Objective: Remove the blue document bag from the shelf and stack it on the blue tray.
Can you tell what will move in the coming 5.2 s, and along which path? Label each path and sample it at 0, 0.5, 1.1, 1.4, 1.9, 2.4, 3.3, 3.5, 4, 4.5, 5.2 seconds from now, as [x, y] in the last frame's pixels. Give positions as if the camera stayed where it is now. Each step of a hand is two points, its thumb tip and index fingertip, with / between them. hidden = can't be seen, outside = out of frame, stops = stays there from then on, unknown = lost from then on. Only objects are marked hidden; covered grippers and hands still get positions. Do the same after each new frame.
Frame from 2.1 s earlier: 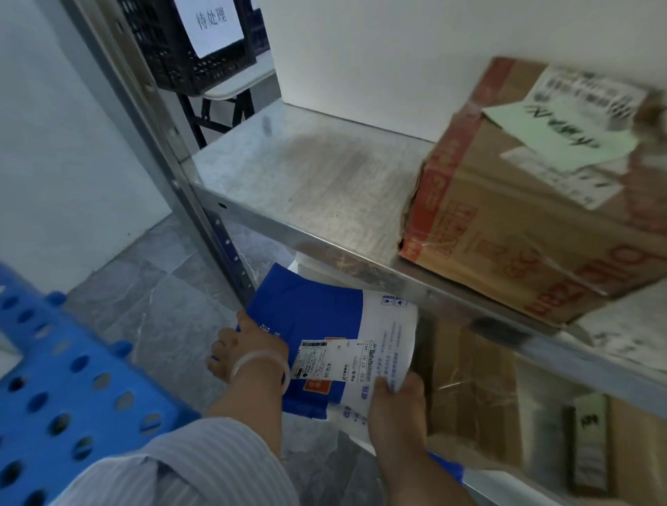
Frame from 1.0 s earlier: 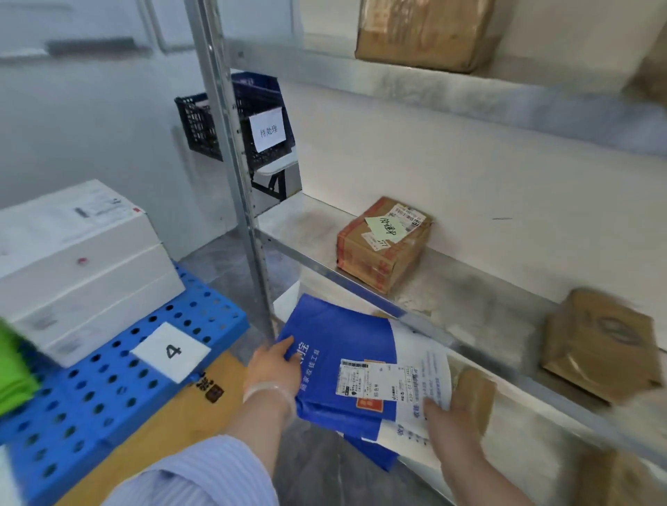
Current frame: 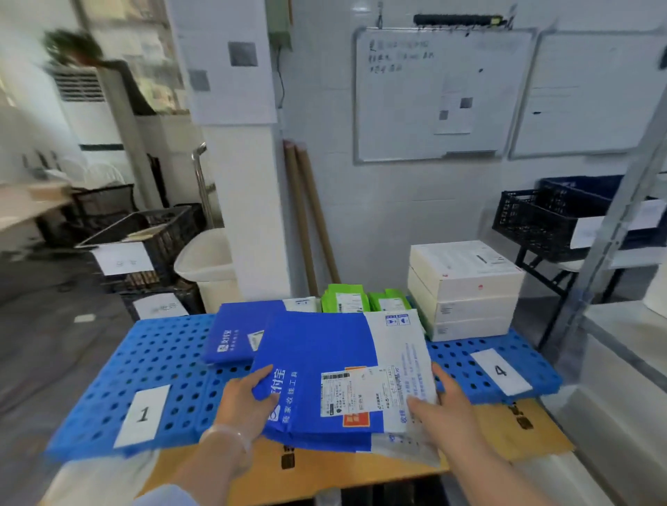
blue and white document bag: [342, 378] [249, 331] [254, 313] [258, 319] [250, 318] stops
left hand: [274, 392]/[269, 365] [189, 350]/[184, 331] [210, 324]/[205, 313] [219, 330]/[215, 321] [254, 311]/[252, 288] [370, 364]/[387, 319] unknown
right hand: [407, 401]/[430, 363] [300, 341]/[318, 308] [298, 312]/[300, 299] [297, 321]/[301, 312] [280, 315]/[299, 292] [367, 375]/[416, 342] unknown

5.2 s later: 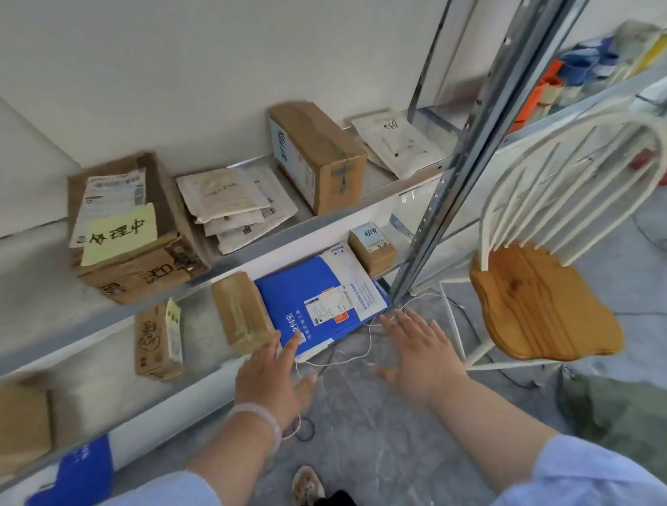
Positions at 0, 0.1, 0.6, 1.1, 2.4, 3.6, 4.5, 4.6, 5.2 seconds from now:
blue and white document bag: [320, 297] [320, 297] [320, 297] [324, 297] [259, 431] hidden hidden hidden hidden
left hand: [315, 365]/[295, 324] [313, 349]/[292, 314] [309, 331]/[286, 319] [302, 334]/[279, 316] outside unknown
right hand: [370, 359]/[382, 306] [372, 340]/[382, 295] [368, 296]/[370, 274] [363, 287]/[361, 269] [353, 367]/[335, 320] unknown

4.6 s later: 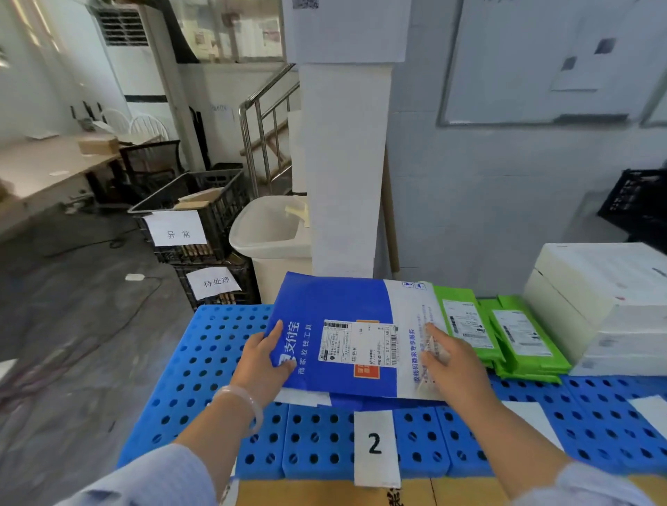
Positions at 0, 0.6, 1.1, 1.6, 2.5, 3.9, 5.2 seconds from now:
blue and white document bag: [354, 337] [351, 315] [349, 322] stops
left hand: [293, 354]/[276, 315] [304, 325]/[290, 303] [306, 335]/[292, 312] [383, 343]/[383, 303] outside outside outside
right hand: [423, 349]/[426, 320] [400, 318]/[401, 299] [399, 323]/[401, 308] [400, 353]/[427, 315] outside outside outside

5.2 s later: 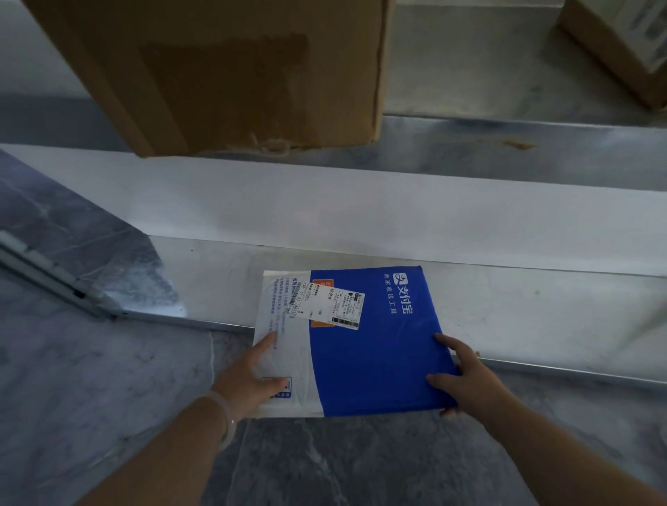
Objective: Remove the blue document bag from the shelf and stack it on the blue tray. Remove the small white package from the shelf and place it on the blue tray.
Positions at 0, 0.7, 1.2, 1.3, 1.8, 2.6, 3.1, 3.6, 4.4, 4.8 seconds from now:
blue and white document bag: [349, 342] [562, 492] hidden hidden hidden hidden hidden hidden hidden hidden
left hand: [287, 378]/[276, 331] outside/[256, 393] unknown
right hand: [427, 379]/[432, 341] outside unknown

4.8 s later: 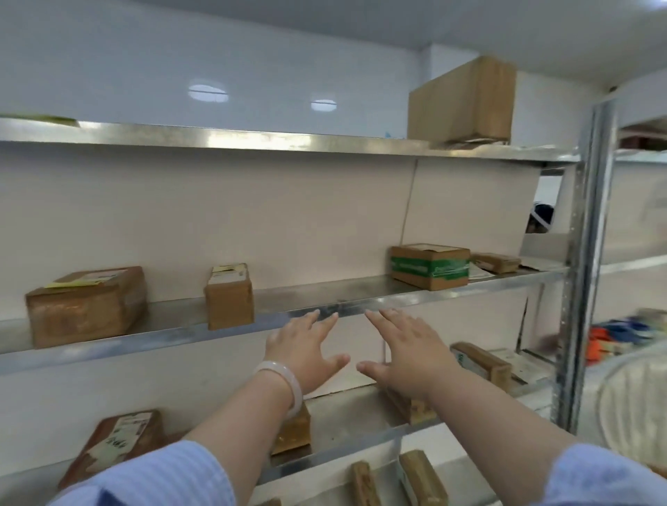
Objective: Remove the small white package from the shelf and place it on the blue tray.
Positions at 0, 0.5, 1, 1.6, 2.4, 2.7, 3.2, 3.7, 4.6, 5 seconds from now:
small white package with barcode label: [478, 271] [478, 271] [478, 271] [478, 271] [482, 261] [494, 262] [520, 227] [486, 268] hidden hidden
left hand: [351, 348]/[335, 306] [530, 317]/[511, 284] [518, 289]/[508, 268] [483, 271]/[471, 259] [475, 267]/[466, 260] [482, 269]/[473, 258] [499, 233]/[496, 222] [443, 289]/[436, 267] unknown
right hand: [356, 357]/[366, 303] [535, 320]/[536, 282] [523, 289]/[525, 266] [490, 268]/[484, 257] [487, 266]/[475, 256] [497, 268]/[488, 255] [508, 233]/[508, 222] [445, 281]/[438, 261] unknown

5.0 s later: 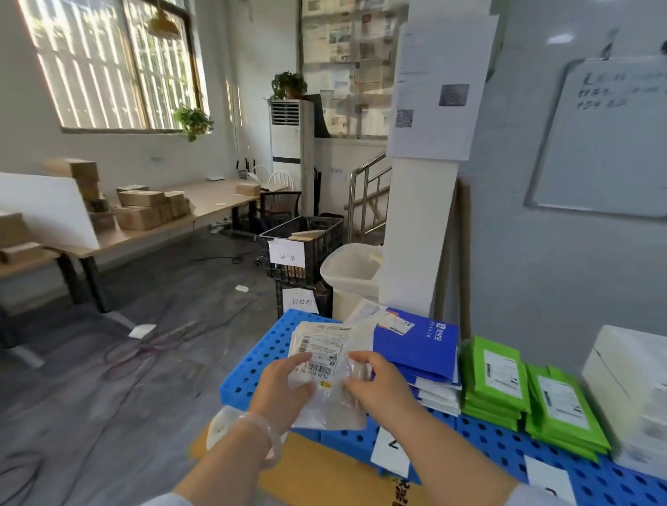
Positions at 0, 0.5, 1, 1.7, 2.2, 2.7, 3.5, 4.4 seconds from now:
small white package with barcode label: [328, 373] [291, 316] [294, 313] [290, 300] hidden hidden hidden hidden
left hand: [314, 381]/[313, 352] [283, 326]/[287, 314] [295, 327]/[297, 316] [458, 386]/[479, 343] unknown
right hand: [346, 378]/[349, 351] [303, 323]/[311, 315] [300, 321]/[315, 311] [442, 400]/[488, 360] unknown

